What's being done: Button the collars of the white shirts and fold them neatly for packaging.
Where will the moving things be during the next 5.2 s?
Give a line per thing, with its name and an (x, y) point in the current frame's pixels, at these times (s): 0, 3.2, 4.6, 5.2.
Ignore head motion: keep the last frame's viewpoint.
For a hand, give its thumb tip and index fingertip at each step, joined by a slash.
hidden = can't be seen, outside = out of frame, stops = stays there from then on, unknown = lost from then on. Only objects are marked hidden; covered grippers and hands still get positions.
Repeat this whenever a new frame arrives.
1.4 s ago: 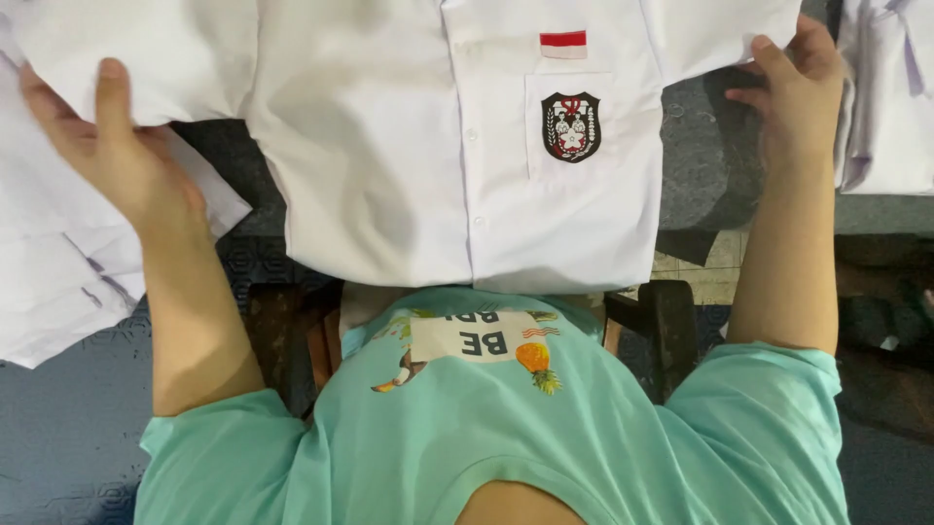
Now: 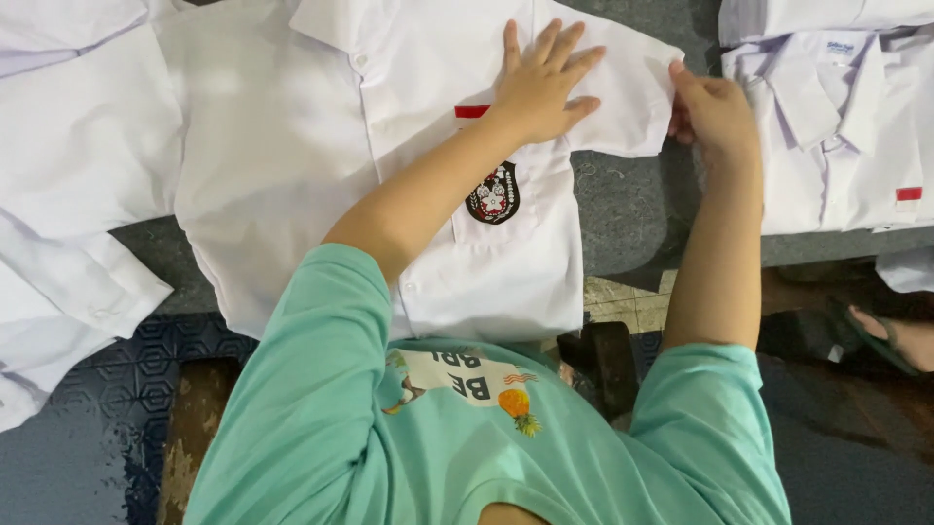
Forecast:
white short-sleeved shirt with badge and flag patch: (379, 175) (387, 188) (421, 155) (425, 160)
right hand: (670, 65)/(672, 108) (673, 70)/(693, 50) (380, 15)/outside outside

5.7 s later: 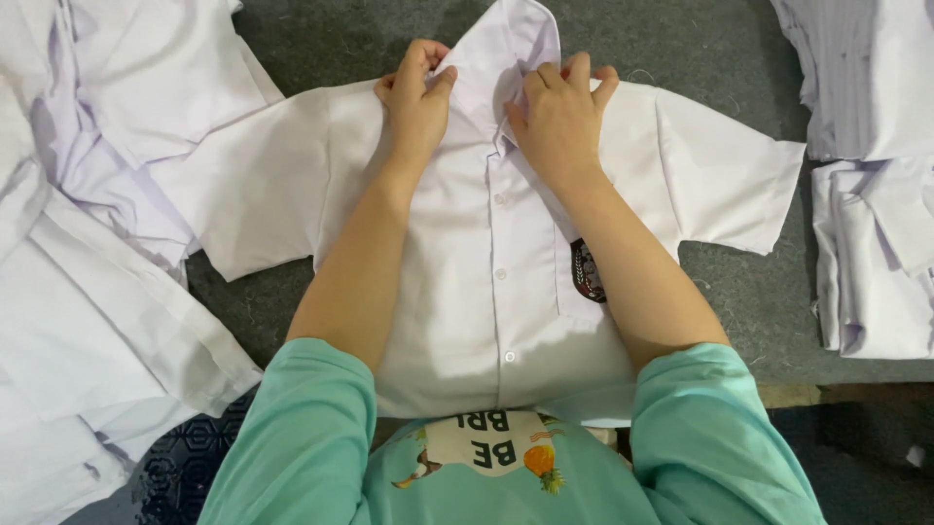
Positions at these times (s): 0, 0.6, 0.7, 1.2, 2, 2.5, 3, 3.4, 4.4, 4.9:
left hand: (450, 73)/(448, 62) (445, 78)/(455, 65) (447, 78)/(456, 59) (452, 78)/(461, 58) (465, 86)/(460, 57) (468, 81)/(460, 64) (470, 69)/(465, 67) (452, 61)/(464, 66) (460, 93)/(468, 65) (502, 76)/(478, 79)
right hand: (511, 105)/(532, 92) (520, 87)/(524, 88) (525, 79)/(526, 88) (538, 90)/(528, 79) (495, 110)/(516, 92) (515, 105)/(511, 101) (523, 104)/(526, 107) (464, 139)/(490, 134) (544, 83)/(563, 57) unknown

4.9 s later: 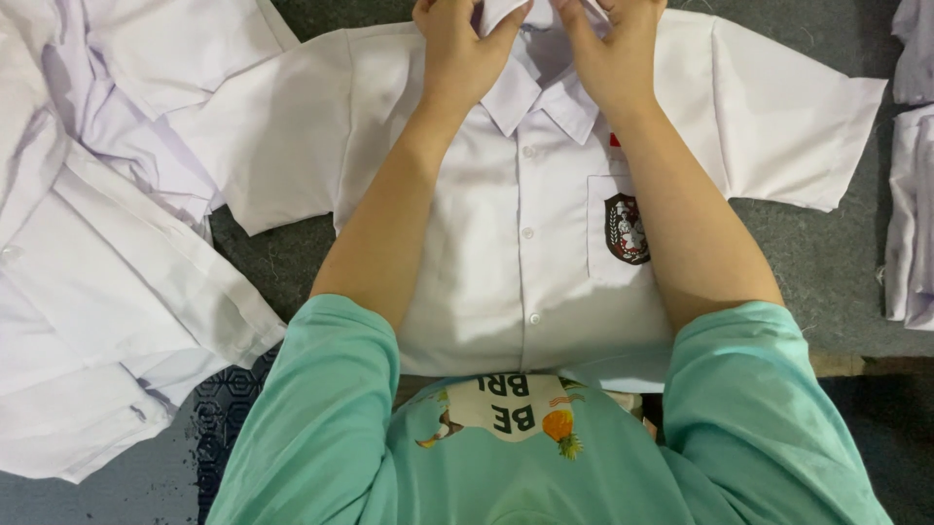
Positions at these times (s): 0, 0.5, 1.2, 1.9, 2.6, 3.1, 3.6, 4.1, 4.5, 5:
left hand: (525, 3)/(498, 9) (505, 16)/(477, 23) outside/(487, 18) (462, 26)/(454, 20) outside outside/(475, 1) outside (502, 7)/outside (467, 9)/outside (498, 26)/outside

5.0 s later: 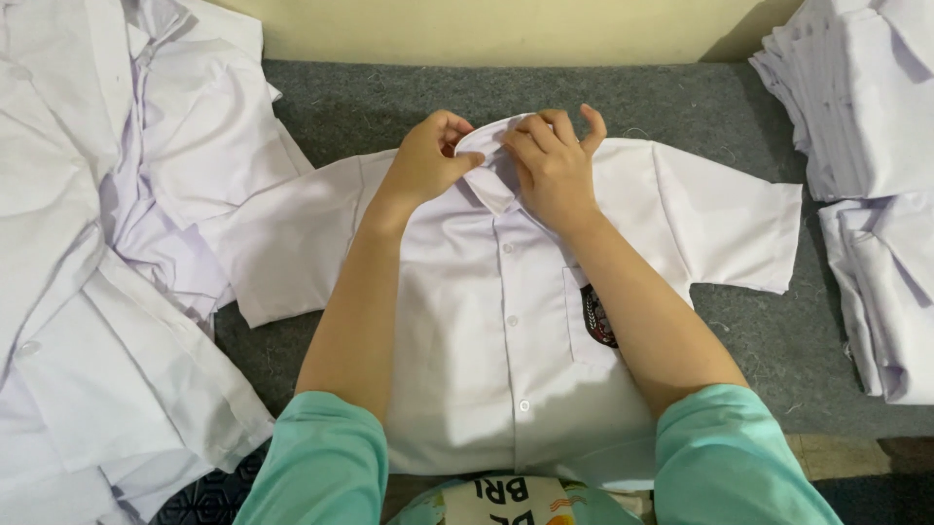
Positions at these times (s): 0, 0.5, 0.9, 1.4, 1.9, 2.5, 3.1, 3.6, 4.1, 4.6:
left hand: (479, 163)/(474, 136) (486, 148)/(475, 141) (482, 138)/(472, 146) (469, 128)/(471, 137) (471, 129)/(470, 155) (508, 129)/(476, 104) (453, 141)/(475, 148) (448, 115)/(472, 119) (473, 140)/(447, 156) (504, 153)/(512, 135)
right hand: (508, 139)/(509, 145) (514, 140)/(515, 144) (490, 158)/(515, 161) (465, 193)/(500, 157) (459, 199)/(484, 174) (550, 127)/(546, 123) (545, 131)/(540, 137) (559, 136)/(586, 150) (558, 143)/(555, 149) (552, 130)/(567, 112)

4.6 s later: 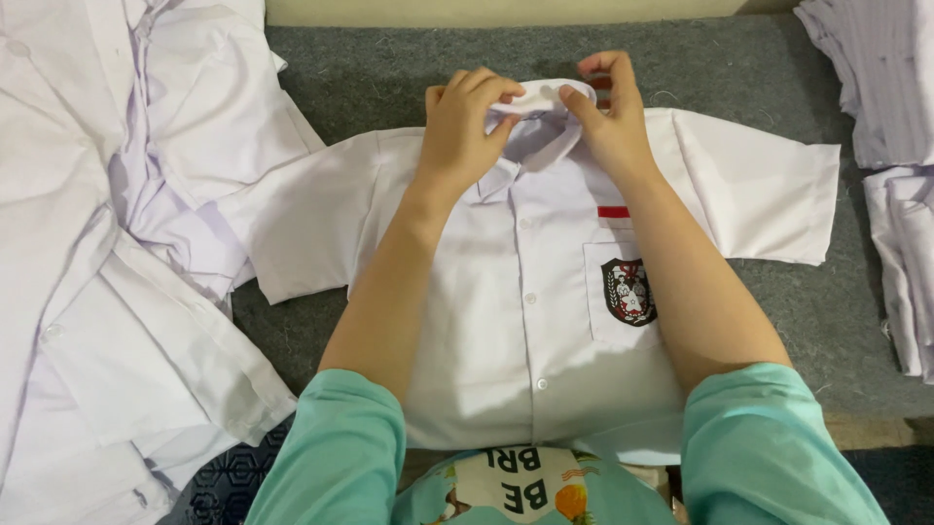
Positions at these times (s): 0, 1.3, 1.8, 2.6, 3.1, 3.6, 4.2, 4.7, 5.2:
left hand: (515, 120)/(524, 99) (460, 80)/(465, 82) (525, 78)/(545, 115) (495, 81)/(500, 92) (513, 88)/(521, 107) (519, 89)/(506, 115) (496, 82)/(503, 84) (523, 123)/(536, 136) (531, 122)/(524, 136)
right hand: (567, 93)/(584, 72) (571, 118)/(571, 111) (547, 123)/(545, 121) (515, 195)/(497, 173) (532, 112)/(534, 144) (533, 124)/(563, 156) (532, 117)/(535, 155) (550, 115)/(548, 133) (556, 93)/(577, 129)

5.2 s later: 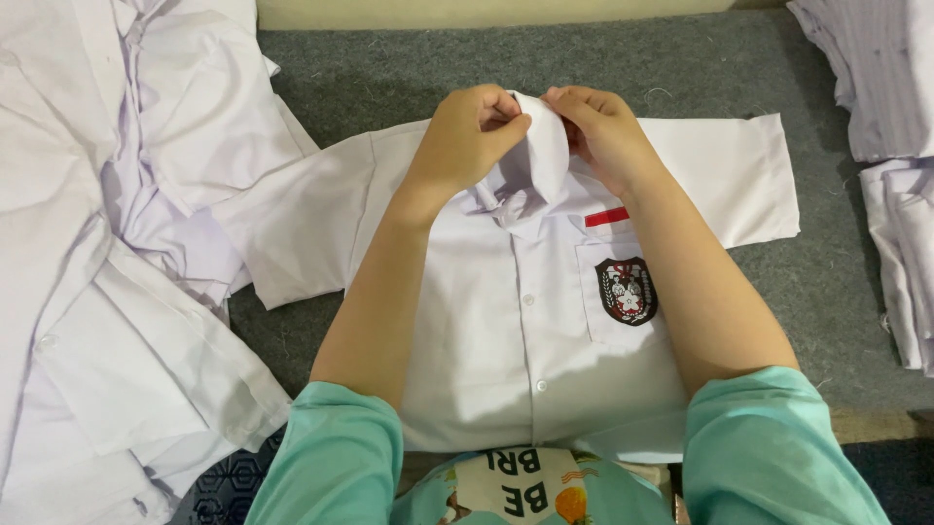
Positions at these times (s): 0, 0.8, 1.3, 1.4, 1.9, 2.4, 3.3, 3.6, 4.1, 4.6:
left hand: (524, 120)/(517, 135) (473, 122)/(463, 137) (416, 107)/(419, 121) (419, 105)/(425, 111) (473, 109)/(483, 90) (536, 117)/(535, 122) (583, 164)/(575, 132) (567, 157)/(553, 171) (570, 141)/(573, 154) (575, 149)/(570, 134)
right hand: (548, 91)/(570, 126) (580, 116)/(557, 116) (646, 69)/(659, 87) (660, 59)/(701, 104) (615, 74)/(620, 90) (536, 134)/(562, 144) (575, 92)/(570, 94) (596, 83)/(593, 99) (599, 83)/(596, 99) (600, 69)/(589, 93)

